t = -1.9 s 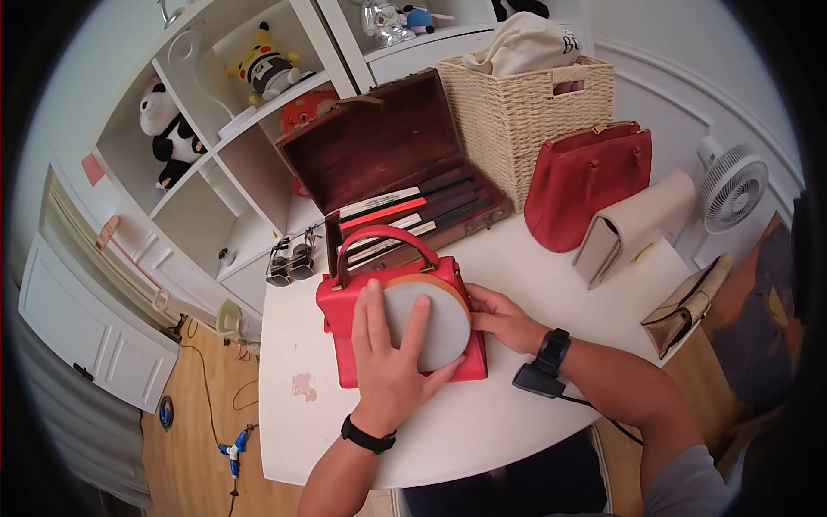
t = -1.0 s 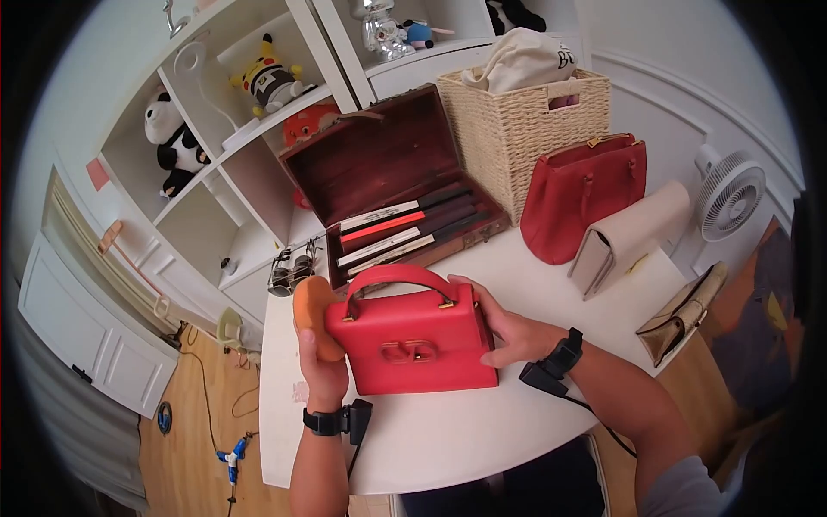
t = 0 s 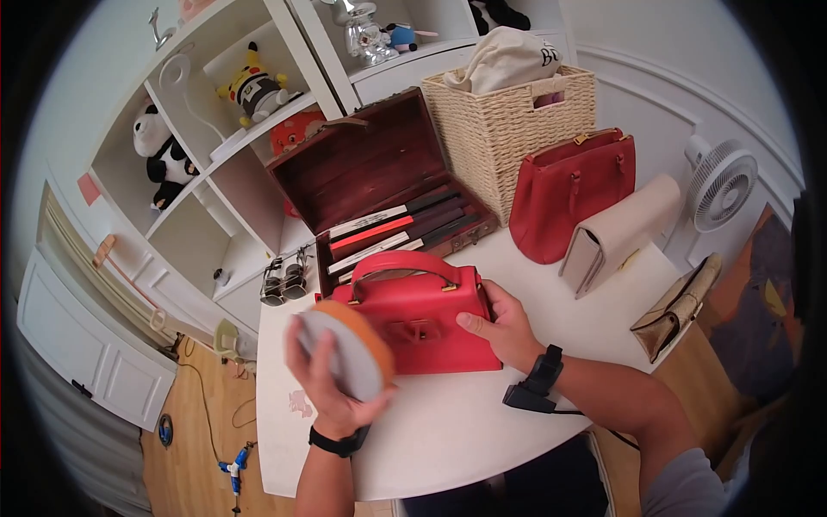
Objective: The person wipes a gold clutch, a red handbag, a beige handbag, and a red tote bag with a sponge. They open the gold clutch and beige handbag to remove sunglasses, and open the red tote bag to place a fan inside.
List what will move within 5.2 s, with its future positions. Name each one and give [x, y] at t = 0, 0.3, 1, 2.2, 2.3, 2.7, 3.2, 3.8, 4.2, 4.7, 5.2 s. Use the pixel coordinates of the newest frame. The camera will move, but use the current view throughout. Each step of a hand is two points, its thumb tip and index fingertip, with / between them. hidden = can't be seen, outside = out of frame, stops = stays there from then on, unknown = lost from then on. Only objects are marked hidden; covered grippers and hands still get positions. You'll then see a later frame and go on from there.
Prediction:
bright red top-handle handbag: [416, 321] [410, 329] [419, 327] [426, 337] [420, 336] [417, 359] [413, 357] [405, 359] [427, 331] [419, 363] [439, 299]
round orange and gray sponge: [346, 352] [385, 364] [306, 330] [394, 361] [403, 367] [347, 346] [406, 360] [437, 378] [371, 343] [320, 331] [339, 334]
left hand: [397, 386]/[322, 331] [434, 399]/[381, 340] [274, 337]/[300, 307] [432, 413]/[363, 316] [450, 408]/[370, 324] [406, 369]/[326, 318] [454, 397]/[423, 340] [467, 412]/[442, 356] [411, 365]/[359, 316] [303, 337]/[330, 308] [318, 337]/[343, 302]
right hand: [458, 315]/[455, 283] [447, 341]/[451, 297] [466, 311]/[456, 281] [455, 373]/[435, 299] [456, 368]/[432, 304] [459, 331]/[441, 308] [457, 326]/[436, 314] [450, 339]/[429, 312] [483, 298]/[460, 293] [475, 311]/[440, 309] [517, 273]/[478, 277]

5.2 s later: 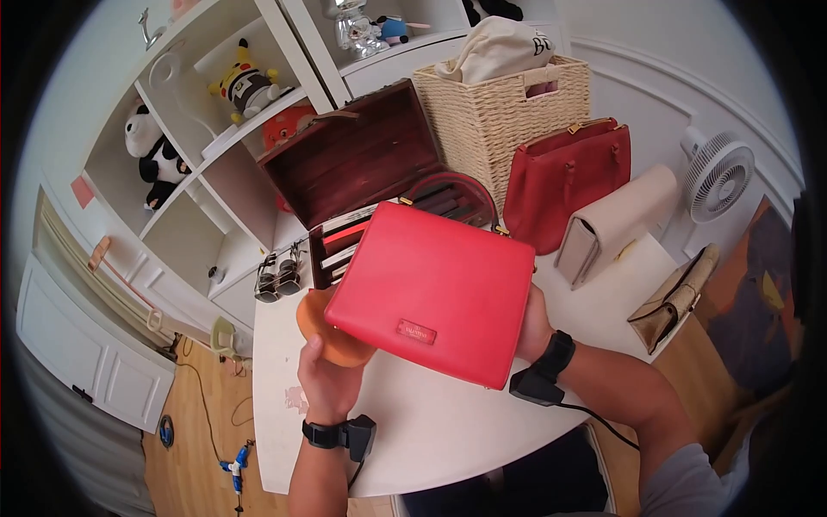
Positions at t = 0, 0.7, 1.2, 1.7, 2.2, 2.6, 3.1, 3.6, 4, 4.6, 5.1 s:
bright red top-handle handbag: [433, 292] [452, 273] [436, 303] [391, 328] [392, 338] [400, 316] [398, 324] [415, 313] [411, 324] [417, 332] [413, 337]
round orange and gray sponge: [331, 330] [358, 337] [297, 388] [289, 390] stops
left hand: [310, 332]/[335, 296] [373, 360]/[333, 303] [319, 403]/[285, 358] [413, 382]/[360, 312] [343, 344]/[317, 301] [390, 351]/[370, 318] [388, 354]/[381, 347] [376, 358]/[357, 339] [375, 349]/[356, 312] [396, 369]/[375, 336] [385, 368]/[359, 346]
right hand: [511, 264]/[472, 269] [509, 280]/[495, 243] [472, 310]/[466, 262] [435, 402]/[404, 342] [433, 355]/[436, 280] [449, 309]/[448, 261] [446, 332]/[441, 258] [458, 304]/[460, 232] [455, 313]/[450, 245] [442, 343]/[453, 244] [439, 349]/[445, 253]

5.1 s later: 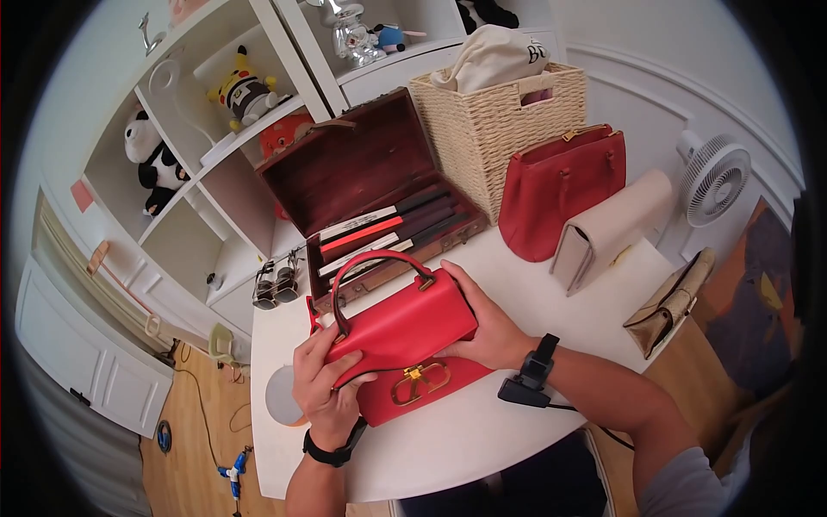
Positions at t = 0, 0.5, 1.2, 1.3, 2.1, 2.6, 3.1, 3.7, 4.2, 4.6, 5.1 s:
bright red top-handle handbag: [408, 344] [404, 350] [402, 345] [404, 343] [390, 322] [392, 332] [411, 333] stops
black sunglasses: hidden hidden hidden hidden hidden hidden hidden hidden [421, 362] [376, 352] [245, 321]
left hand: [380, 375]/[355, 353] [316, 374]/[321, 359] [366, 371]/[347, 379] [382, 363]/[361, 354] [398, 392]/[395, 396] [446, 411]/[399, 375] [443, 422]/[408, 377] [433, 422]/[402, 379] [411, 355]/[397, 359] [330, 364]/[334, 343] [217, 342]/[219, 339]
right hand: [434, 356]/[439, 262] [438, 347]/[440, 273] [451, 313]/[430, 278] [453, 312]/[434, 274] [469, 334]/[440, 239] [478, 350]/[435, 260] [473, 344]/[439, 254] [470, 343]/[440, 253] [473, 345]/[442, 256] [475, 336]/[445, 250] [479, 320]/[452, 237]

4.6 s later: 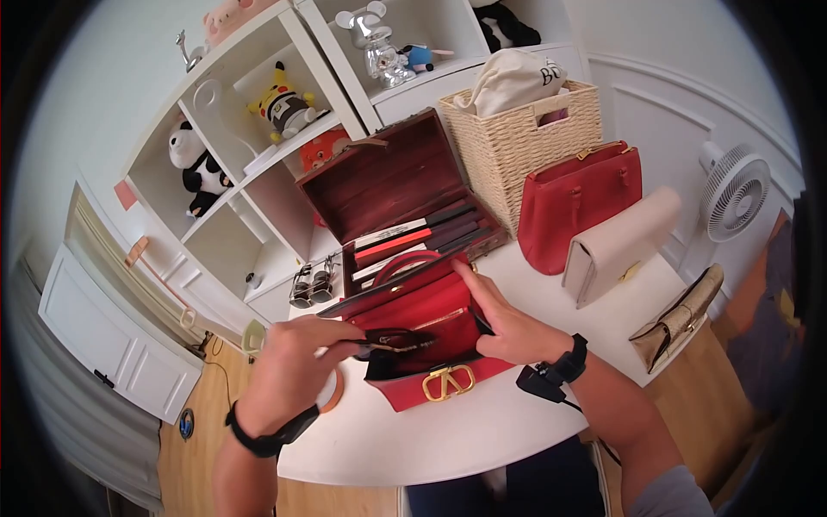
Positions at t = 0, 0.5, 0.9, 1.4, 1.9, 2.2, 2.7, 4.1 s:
black sunglasses: [390, 341] [284, 315] [325, 322] [332, 329] stops
left hand: [353, 350]/[357, 333] [256, 333]/[257, 331] [310, 336]/[310, 339] [326, 349]/[321, 354] [325, 347]/[319, 354] [316, 305]/[321, 301] [389, 331]/[366, 295] [417, 364]/[352, 296]
right hand: [481, 338]/[458, 261] [486, 324]/[465, 250] stops

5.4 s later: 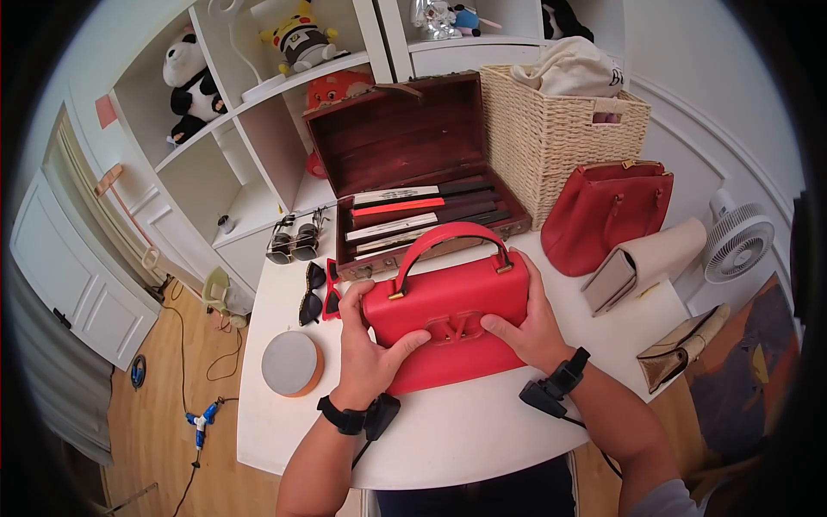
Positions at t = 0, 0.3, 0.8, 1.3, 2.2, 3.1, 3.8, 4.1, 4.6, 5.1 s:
bright red top-handle handbag: [447, 323] [446, 323] [449, 331] [478, 360] [655, 310] [664, 292] stops
beige flap handbag: [645, 265] [645, 265] [645, 265] [645, 265] [645, 265] [645, 265] [645, 265] [645, 265] [634, 251] [543, 292]
gold clutch: [684, 349] [684, 349] [684, 349] [684, 349] [683, 369] [677, 357] [669, 344] [668, 341] [670, 340] [689, 344]
left hand: [429, 337]/[370, 281] [430, 337]/[370, 280] [425, 349]/[397, 301] [434, 393]/[428, 341] [652, 335]/[641, 292] [661, 305]/[655, 270] [654, 321]/[635, 292] [614, 296]/[584, 257] [598, 297]/[578, 261] [489, 357]/[463, 309]
right hand: [480, 321]/[513, 250] [480, 320]/[512, 250] [480, 329]/[497, 268] [708, 319]/[702, 306] [711, 329]/[707, 334] [706, 320]/[703, 324] [695, 353]/[697, 341] [696, 349]/[696, 342] [697, 348]/[696, 341] [685, 409]/[686, 404]

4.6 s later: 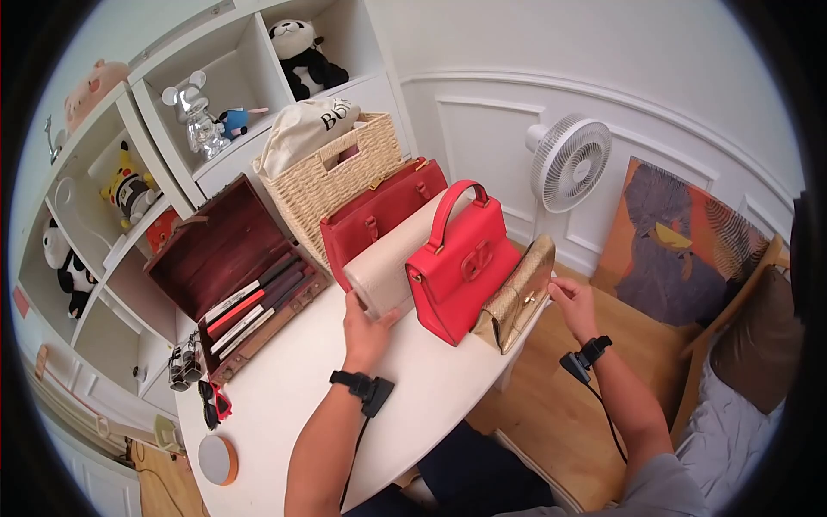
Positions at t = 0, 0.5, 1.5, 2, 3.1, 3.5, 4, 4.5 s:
round orange and gray sponge: [218, 459] [218, 459] [218, 459] [218, 459] [229, 386] [241, 395] [266, 401] [247, 382]
beige flap handbag: [403, 256] [314, 338] [265, 352] [269, 357] [259, 357] [264, 355] [264, 355] [259, 364]
left hand: [396, 310]/[365, 289] [316, 399]/[283, 372] [264, 399]/[245, 378] [230, 429]/[195, 417] [257, 403]/[207, 369] [265, 416]/[223, 377] [282, 427]/[258, 388] [277, 402]/[231, 369]
right hand: [550, 287]/[547, 281] [539, 359]/[533, 357] [307, 341]/[310, 304] [312, 341]/[310, 310] [298, 341]/[301, 324] [302, 335]/[306, 321] [301, 333]/[305, 320] [303, 340]/[303, 321]

